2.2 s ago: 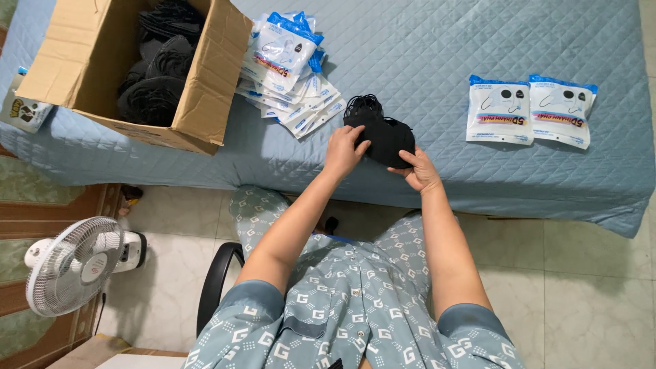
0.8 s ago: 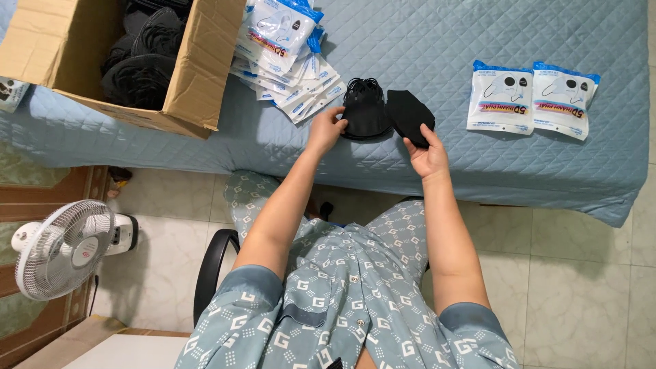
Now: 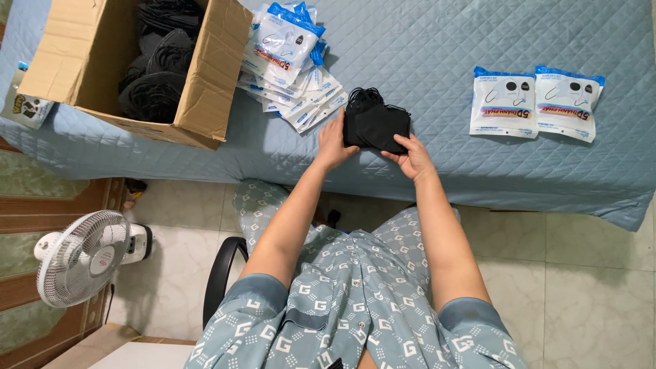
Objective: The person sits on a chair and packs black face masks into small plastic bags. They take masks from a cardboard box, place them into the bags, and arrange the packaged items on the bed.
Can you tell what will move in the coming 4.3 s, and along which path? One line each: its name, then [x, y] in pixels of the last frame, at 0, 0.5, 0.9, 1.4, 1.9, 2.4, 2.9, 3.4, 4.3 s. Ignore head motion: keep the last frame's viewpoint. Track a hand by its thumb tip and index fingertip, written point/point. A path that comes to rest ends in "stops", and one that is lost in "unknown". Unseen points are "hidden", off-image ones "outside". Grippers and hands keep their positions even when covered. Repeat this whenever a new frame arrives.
bunch of black face masks: [386, 128] [394, 124] [409, 124] [409, 127] [410, 127] [409, 126] [417, 128] [415, 122] [418, 122]
black face mask: hidden hidden hidden [412, 126] [406, 125] [406, 124] [390, 108] [376, 84] [366, 113]
left hand: [358, 147]/[341, 106] [354, 148]/[339, 105] [362, 128]/[345, 94] [387, 131]/[375, 102] [382, 130]/[380, 126] [379, 135]/[380, 131] [364, 114]/[365, 109] [344, 101]/[345, 94] [337, 125]/[337, 114]
right hand: [393, 135]/[395, 129] [404, 130]/[406, 125] [419, 130]/[423, 125] [416, 132]/[419, 128] [414, 133]/[418, 125] [414, 132]/[418, 126] [421, 129]/[422, 124] [428, 127]/[429, 122] [432, 128]/[433, 122]

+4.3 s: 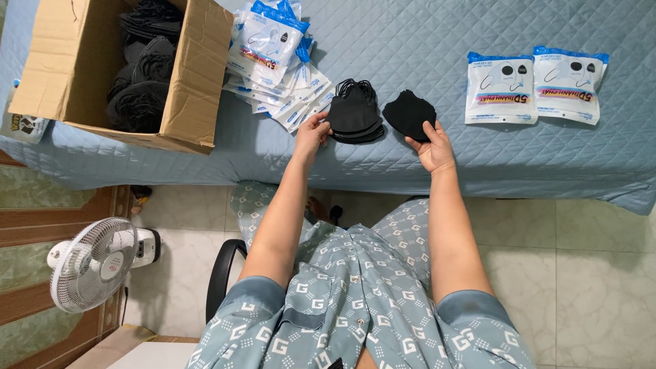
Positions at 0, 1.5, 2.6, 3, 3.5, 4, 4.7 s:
left hand: [328, 123]/[328, 112] [334, 124]/[317, 106] [349, 141]/[326, 101] [348, 133]/[325, 97] [378, 126]/[371, 112] [382, 124]/[373, 108] [373, 127]/[372, 125]

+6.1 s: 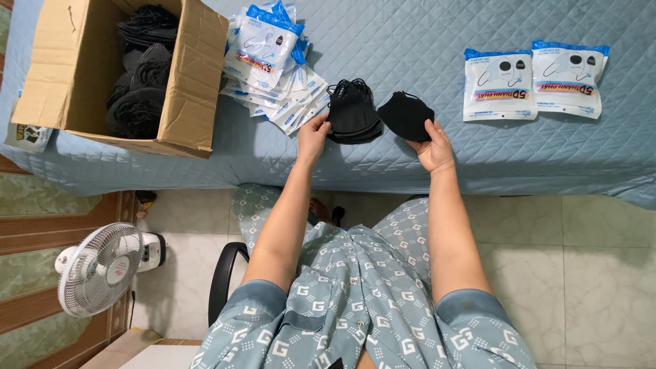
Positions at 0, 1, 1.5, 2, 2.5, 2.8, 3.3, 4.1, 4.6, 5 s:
black face mask: hidden hidden hidden hidden [400, 120] [399, 120] [398, 122] [387, 120] [350, 103] [352, 116]
left hand: [331, 124]/[331, 112] [351, 139]/[331, 102] [357, 142]/[330, 100] [365, 125]/[351, 98] [377, 127]/[371, 112] [375, 123]/[372, 115] [371, 128]/[369, 117] [360, 124]/[362, 116] [325, 114]/[324, 105] [328, 123]/[329, 115]
right hand: [427, 119]/[424, 113] [426, 119]/[423, 113] [423, 120]/[419, 113] [421, 120]/[418, 115] [417, 121]/[415, 116] [414, 122]/[413, 116] [412, 123]/[412, 117] [416, 122]/[415, 117] [423, 121]/[421, 116] [422, 121]/[421, 115]

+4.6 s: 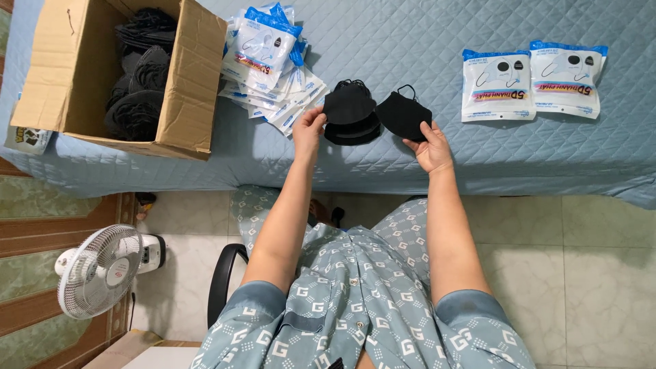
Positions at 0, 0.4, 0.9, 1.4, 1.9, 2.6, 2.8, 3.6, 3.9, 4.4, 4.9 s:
black face mask: [348, 104] [351, 117] [352, 111] [352, 111] [352, 111] [352, 111] [352, 111] hidden hidden hidden hidden
black face mask: hidden hidden hidden hidden [401, 119] [400, 122] [396, 121] [348, 106] [352, 113] stops
left hand: [324, 115]/[324, 106] [328, 124]/[328, 116] [341, 131]/[324, 106] [353, 121]/[344, 100] [379, 129]/[367, 107] [377, 130]/[368, 116] [371, 129]/[367, 128] [324, 116]/[323, 113] [328, 122]/[326, 119] [329, 127]/[328, 124] [323, 122]/[319, 118]

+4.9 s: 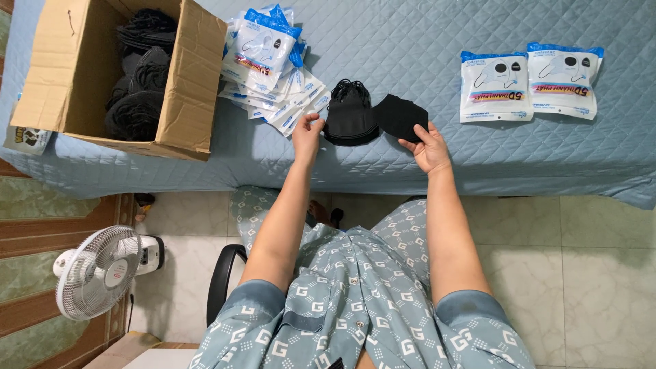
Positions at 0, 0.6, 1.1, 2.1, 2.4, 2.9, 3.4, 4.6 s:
black face mask: hidden [399, 119] [395, 120] [349, 77] [349, 112] [349, 114] [340, 115] [340, 115]
left hand: [322, 122]/[318, 118] [358, 119]/[355, 108] [372, 127]/[365, 112] [326, 96]/[325, 89] [328, 122]/[327, 111] [329, 127]/[327, 114] [316, 125]/[318, 115] [313, 134]/[319, 122]

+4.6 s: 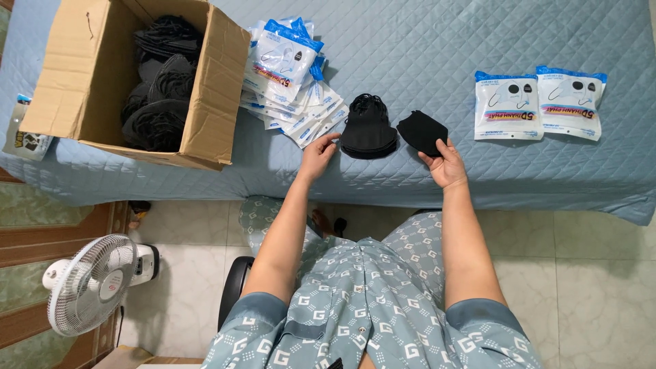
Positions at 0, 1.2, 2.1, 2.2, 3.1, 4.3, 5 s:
black face mask: hidden [422, 130] [413, 135] [411, 136] [368, 130] [367, 121] hidden
black face mask: hidden hidden hidden hidden [423, 132] [410, 134] [401, 122]
left hand: [334, 146]/[340, 134] [333, 145]/[339, 133] [399, 135]/[395, 129] [394, 137]/[392, 133] [344, 137]/[343, 125] [389, 132]/[384, 120] [377, 123]/[374, 119]
right hand: [438, 139]/[437, 131] [438, 137]/[437, 131] [422, 143]/[428, 136] [421, 144]/[426, 135] [443, 136]/[444, 133] [426, 142]/[428, 135] [426, 142]/[429, 138]

